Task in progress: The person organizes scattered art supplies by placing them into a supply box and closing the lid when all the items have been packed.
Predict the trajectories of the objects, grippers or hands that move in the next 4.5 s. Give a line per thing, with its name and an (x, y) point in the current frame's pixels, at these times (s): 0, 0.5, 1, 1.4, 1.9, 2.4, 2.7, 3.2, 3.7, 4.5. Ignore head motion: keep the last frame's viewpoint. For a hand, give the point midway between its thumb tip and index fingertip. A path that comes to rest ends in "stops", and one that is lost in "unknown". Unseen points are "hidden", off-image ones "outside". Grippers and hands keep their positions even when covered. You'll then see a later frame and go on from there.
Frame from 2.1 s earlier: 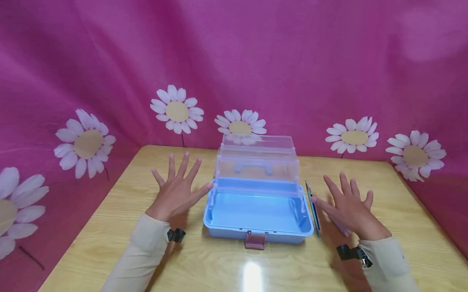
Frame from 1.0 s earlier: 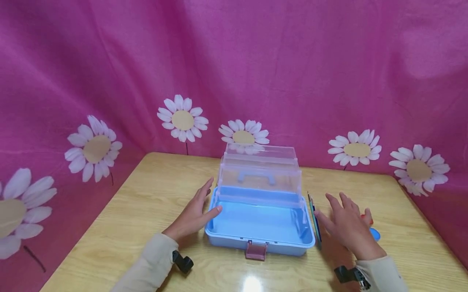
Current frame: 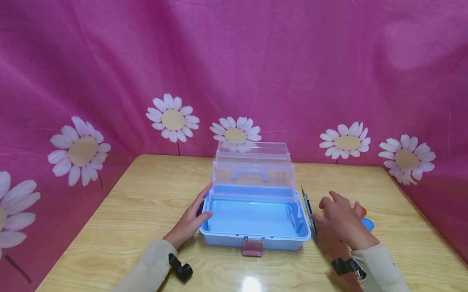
teal paintbrush: (308, 213) (308, 213) (308, 213) (308, 212) (311, 212) (316, 207) (315, 206) (320, 199) (324, 192) (330, 180)
right hand: (314, 211) (313, 221) (313, 225) (315, 224) (317, 223) (323, 219) (324, 217) (332, 204) (338, 196) (347, 186)

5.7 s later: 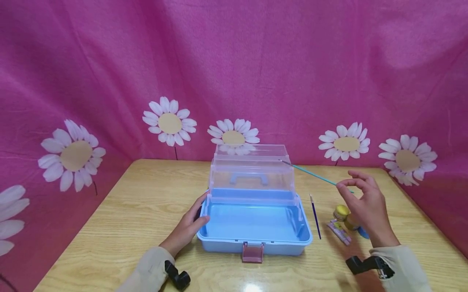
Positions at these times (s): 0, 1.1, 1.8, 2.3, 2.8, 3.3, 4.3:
teal paintbrush: (318, 177) (286, 191) (277, 198) (271, 203) (267, 208) (262, 213) (259, 227)
right hand: (338, 182) (309, 192) (300, 197) (297, 201) (293, 204) (289, 208) (284, 218)

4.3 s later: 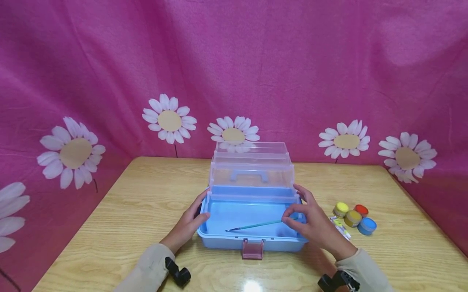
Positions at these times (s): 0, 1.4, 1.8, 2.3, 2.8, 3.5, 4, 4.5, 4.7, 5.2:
teal paintbrush: (259, 225) (256, 228) (252, 236) stops
right hand: (284, 216) (283, 221) (283, 220) (284, 220) (289, 214) (303, 205) (311, 204) (315, 207) (317, 211) (319, 219)

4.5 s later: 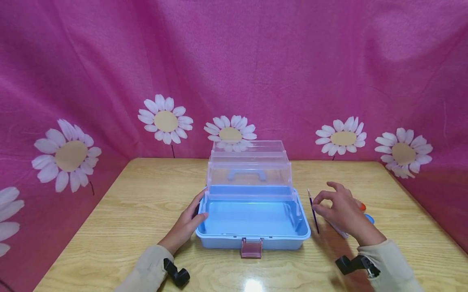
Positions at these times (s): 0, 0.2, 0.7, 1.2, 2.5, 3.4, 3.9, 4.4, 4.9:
dark blue paintbrush: (313, 211) (313, 211) (313, 211) (313, 211) (308, 218) (306, 206) (301, 193) (301, 191) (306, 186)
right hand: (313, 204) (315, 209) (317, 217) (315, 224) (315, 225) (314, 214) (317, 198) (321, 188) (332, 183)

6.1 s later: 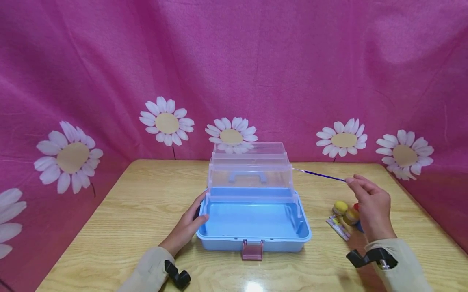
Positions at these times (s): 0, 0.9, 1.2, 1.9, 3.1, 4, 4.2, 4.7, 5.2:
dark blue paintbrush: (320, 175) (303, 178) (294, 183) (280, 193) (262, 210) (260, 222) (259, 225) stops
right hand: (346, 175) (330, 178) (321, 181) (308, 186) (289, 198) (282, 210) (282, 213) (282, 216) unknown

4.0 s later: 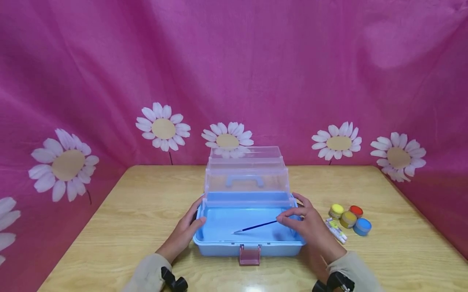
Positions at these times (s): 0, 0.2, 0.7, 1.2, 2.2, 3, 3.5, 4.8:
dark blue paintbrush: (257, 226) (256, 229) (256, 230) (255, 232) (255, 237) stops

